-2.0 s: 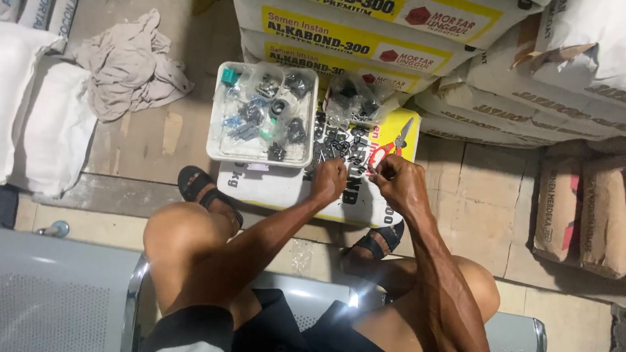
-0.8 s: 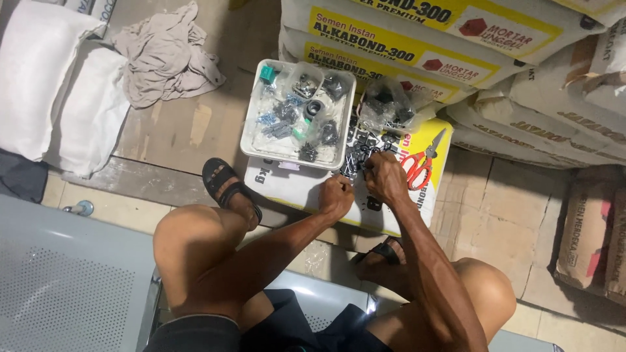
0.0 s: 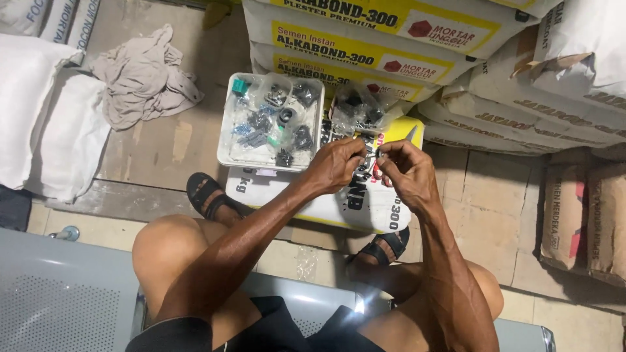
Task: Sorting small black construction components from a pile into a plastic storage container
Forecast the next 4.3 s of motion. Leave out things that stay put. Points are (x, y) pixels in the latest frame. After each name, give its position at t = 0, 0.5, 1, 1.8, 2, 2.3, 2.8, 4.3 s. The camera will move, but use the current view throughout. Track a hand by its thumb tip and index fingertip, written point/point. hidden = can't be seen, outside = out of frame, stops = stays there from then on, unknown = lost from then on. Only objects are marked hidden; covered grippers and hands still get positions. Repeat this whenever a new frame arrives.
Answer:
left hand: (361, 159)/(360, 161) (360, 159)/(365, 161) (372, 159)/(370, 156) (346, 175)/(347, 178) (350, 207)/(347, 208) (342, 218)/(333, 221) (338, 199)/(334, 201) (363, 165)/(365, 167)
right hand: (379, 161)/(382, 150) (374, 166)/(374, 160) (376, 166)/(376, 156) (368, 173)/(370, 166) (346, 170)/(349, 165) (330, 175)/(331, 174) (370, 184)/(370, 177) (369, 169)/(372, 167)

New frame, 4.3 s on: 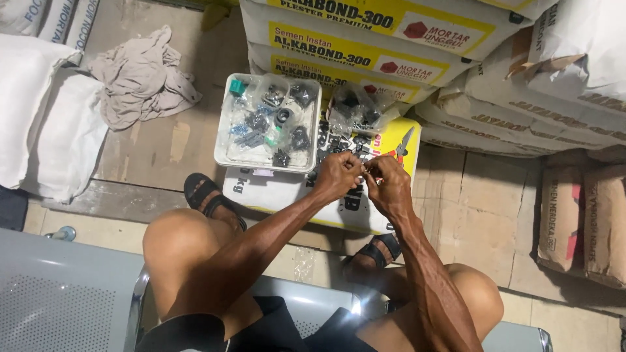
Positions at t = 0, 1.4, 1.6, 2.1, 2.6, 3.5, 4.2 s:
left hand: (359, 166)/(360, 168) (326, 199)/(324, 204) (325, 191)/(324, 195) (348, 184)/(349, 186) (361, 159)/(363, 158) (351, 156)/(352, 156) (333, 205)/(329, 208)
right hand: (365, 169)/(368, 168) (329, 176)/(331, 172) (364, 167)/(362, 165) (367, 174)/(370, 169) (371, 165)/(371, 158) (372, 190)/(373, 187) (332, 170)/(330, 170)

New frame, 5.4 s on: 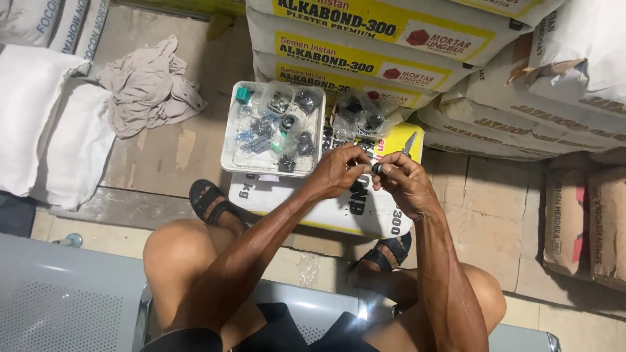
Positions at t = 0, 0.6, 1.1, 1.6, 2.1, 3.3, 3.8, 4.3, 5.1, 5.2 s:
small black washer: hidden hidden hidden hidden hidden hidden (352, 160) (382, 171) (370, 176) (371, 169)
left hand: (364, 166)/(367, 163) (368, 166)/(369, 170) (373, 157)/(372, 160) (362, 170)/(360, 173) (364, 164)/(367, 164) (329, 200)/(327, 205) (337, 198)/(335, 202) (368, 173)/(372, 171) (361, 173)/(362, 180) (362, 171)/(367, 174)
right hand: (381, 168)/(379, 163) (376, 173)/(375, 170) (381, 163)/(389, 165) (369, 175)/(371, 175) (367, 174)/(370, 166) (359, 158)/(356, 154) (355, 163)/(354, 162) (389, 168)/(385, 168) (375, 182)/(372, 175) (373, 174)/(373, 169)

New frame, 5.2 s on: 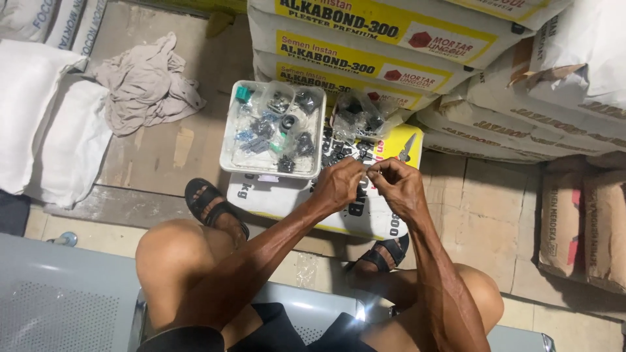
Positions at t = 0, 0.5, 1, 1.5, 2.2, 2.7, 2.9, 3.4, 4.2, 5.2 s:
small black washer: hidden hidden hidden hidden (367, 160) (382, 177) (385, 173) (377, 173) hidden hidden
left hand: (361, 172)/(365, 175) (360, 166)/(358, 169) (351, 197)/(353, 204) (333, 204)/(334, 208) (353, 172)/(354, 160) (363, 173)/(365, 179) (368, 169)/(371, 176) (370, 168)/(370, 163) (365, 174)/(364, 180) (336, 199)/(336, 202)
right hand: (371, 176)/(371, 171) (370, 181)/(377, 180) (358, 180)/(359, 173) (346, 164)/(346, 162) (371, 162)/(371, 155) (383, 179)/(382, 170) (388, 177)/(388, 168) (378, 175)/(379, 169) (378, 198)/(379, 189) (345, 172)/(344, 170)

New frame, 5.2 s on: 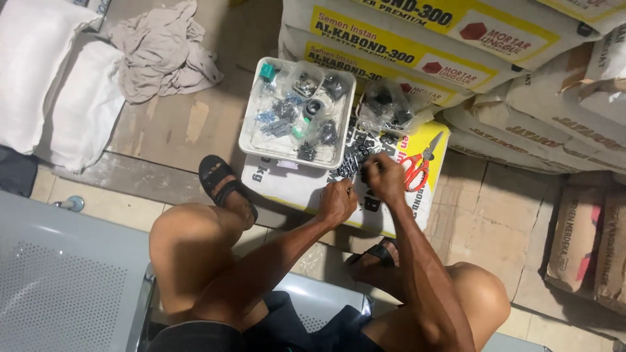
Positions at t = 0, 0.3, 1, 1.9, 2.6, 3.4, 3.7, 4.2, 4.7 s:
small black washer: hidden hidden (383, 171) (392, 169) (387, 176) (406, 173) (401, 171) (403, 176) (409, 167)
left hand: (351, 192)/(351, 195) (351, 191)/(351, 195) (375, 174)/(378, 169) (369, 173)/(371, 174) (367, 173)/(371, 171) (392, 164)/(398, 167) (393, 168)/(399, 170) (395, 174)/(401, 178) (406, 167)/(408, 166)
right hand: (365, 165)/(364, 163) (369, 164)/(372, 160) (387, 172)/(387, 169) (393, 170)/(391, 165) (388, 183)/(386, 177) (413, 170)/(413, 167) (404, 173)/(405, 172) (408, 182)/(407, 173) (411, 171)/(415, 166)

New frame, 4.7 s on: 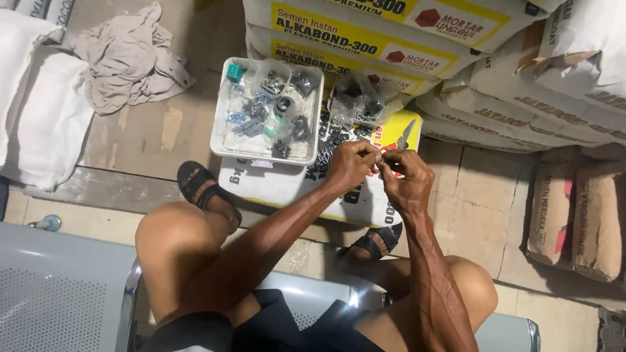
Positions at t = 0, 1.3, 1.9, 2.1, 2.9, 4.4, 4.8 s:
small black washer: hidden hidden hidden hidden (382, 158) (371, 173) hidden
left hand: (377, 157)/(379, 156) (331, 190)/(330, 196) (331, 179)/(332, 186) (331, 178)/(332, 184) (367, 153)/(368, 150) (364, 168)/(364, 172) (359, 174)/(362, 179)
right hand: (383, 161)/(385, 155) (335, 166)/(336, 163) (338, 147)/(339, 139) (339, 149)/(340, 147) (386, 156)/(383, 151) (371, 183)/(374, 180) (371, 174)/(375, 164)

